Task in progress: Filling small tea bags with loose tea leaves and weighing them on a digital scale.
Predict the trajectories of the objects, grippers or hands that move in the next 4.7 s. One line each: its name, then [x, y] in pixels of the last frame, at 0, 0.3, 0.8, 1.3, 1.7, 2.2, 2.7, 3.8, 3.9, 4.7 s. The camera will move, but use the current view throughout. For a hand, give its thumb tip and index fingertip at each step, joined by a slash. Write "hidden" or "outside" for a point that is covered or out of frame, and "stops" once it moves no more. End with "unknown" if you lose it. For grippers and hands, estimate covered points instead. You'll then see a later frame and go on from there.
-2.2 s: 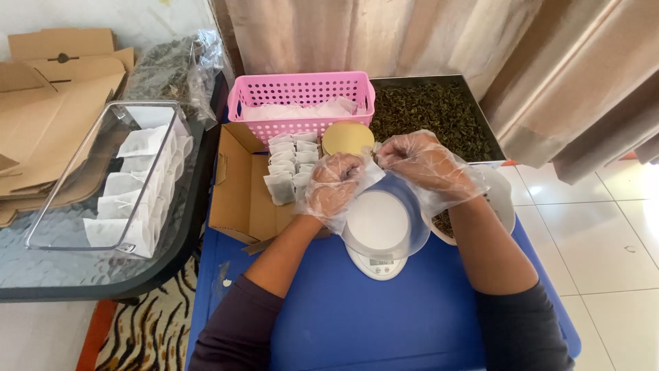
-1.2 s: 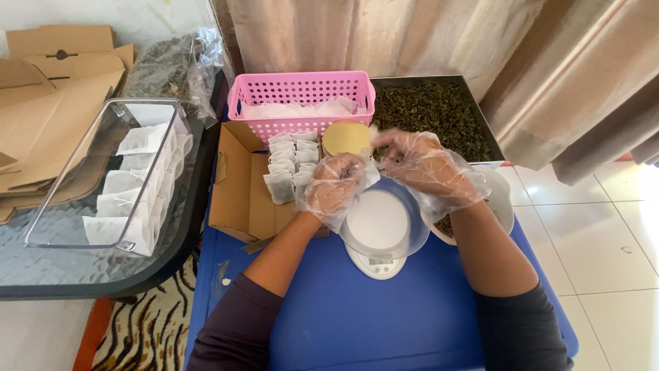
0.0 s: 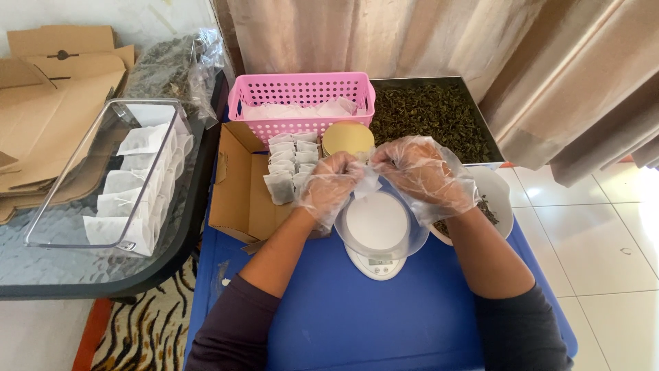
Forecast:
right hand: [378, 162]/[370, 165] [377, 167]/[371, 171] [363, 173]/[356, 167] [377, 177]/[372, 176] [377, 178]/[372, 178] [379, 179]/[374, 181] [394, 182]/[383, 178] [384, 193]/[365, 177] [385, 190]/[368, 178] [455, 121]/[458, 126]

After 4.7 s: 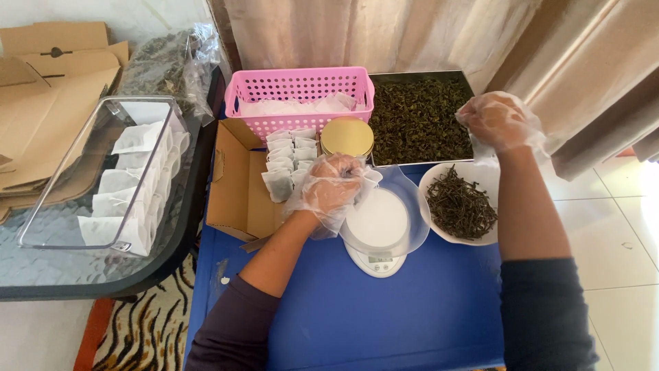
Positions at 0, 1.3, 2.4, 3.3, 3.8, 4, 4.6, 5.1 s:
right hand: [456, 117]/[458, 122] [390, 165]/[384, 168] [427, 144]/[422, 144] [443, 122]/[443, 113] [392, 175]/[386, 166] [383, 178]/[378, 171] [394, 165]/[391, 163] [371, 185]/[369, 181]

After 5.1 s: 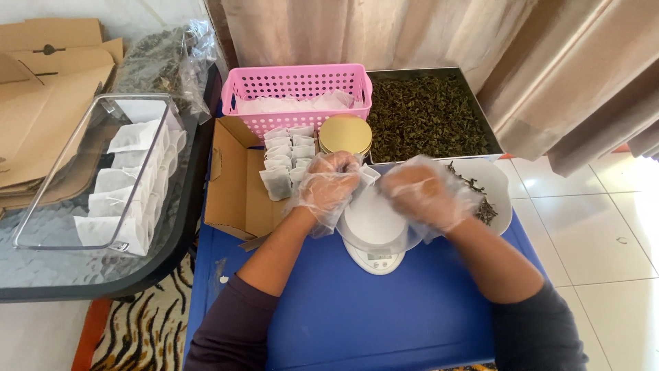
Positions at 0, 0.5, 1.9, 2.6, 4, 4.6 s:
right hand: [370, 180]/[368, 176] [376, 186]/[374, 180] [466, 119]/[456, 120] [452, 118]/[450, 110] [428, 126]/[431, 123] [428, 113]/[425, 104]

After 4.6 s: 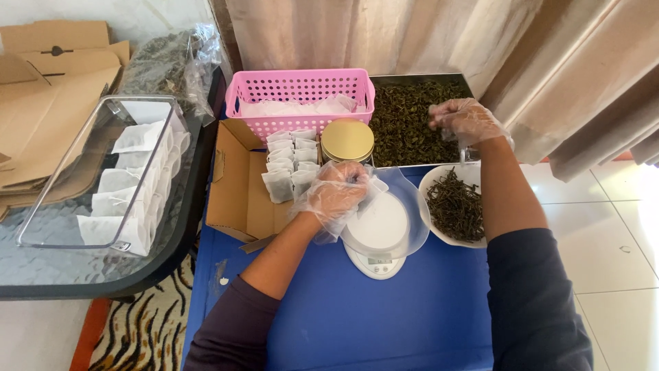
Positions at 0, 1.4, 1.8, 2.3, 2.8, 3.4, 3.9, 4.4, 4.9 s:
right hand: [433, 120]/[430, 111] [445, 141]/[444, 148] [434, 130]/[436, 133] [465, 124]/[464, 121] [410, 125]/[412, 122] [427, 125]/[425, 121] [428, 120]/[421, 120] [462, 149]/[465, 140] [405, 131]/[413, 130]

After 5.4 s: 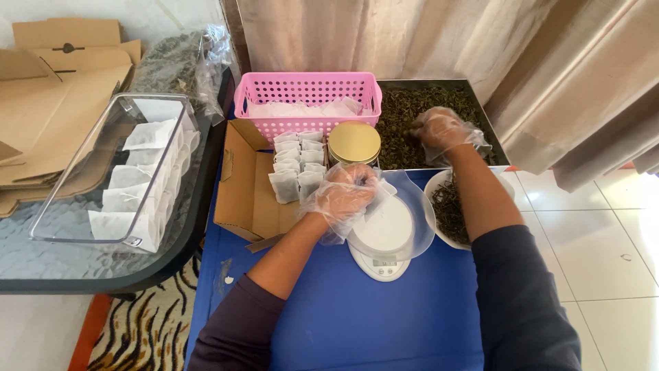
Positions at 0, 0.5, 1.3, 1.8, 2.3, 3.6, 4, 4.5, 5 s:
right hand: [408, 138]/[411, 130] [429, 134]/[427, 133] [437, 131]/[443, 129] [417, 138]/[420, 135] [426, 127]/[428, 124] [447, 142]/[446, 137] [409, 187]/[400, 185] [436, 168]/[429, 170] [486, 236]/[491, 228]

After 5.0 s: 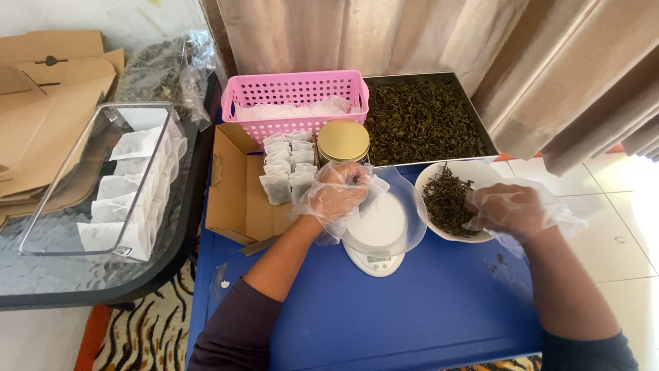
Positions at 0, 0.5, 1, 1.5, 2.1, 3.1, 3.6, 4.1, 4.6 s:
right hand: [473, 225]/[478, 217] [470, 184]/[469, 185] [447, 151]/[450, 138] [427, 131]/[429, 125] [394, 158]/[390, 159] [392, 171]/[385, 168] [429, 123]/[427, 123] [398, 132]/[396, 125] [422, 126]/[422, 119]

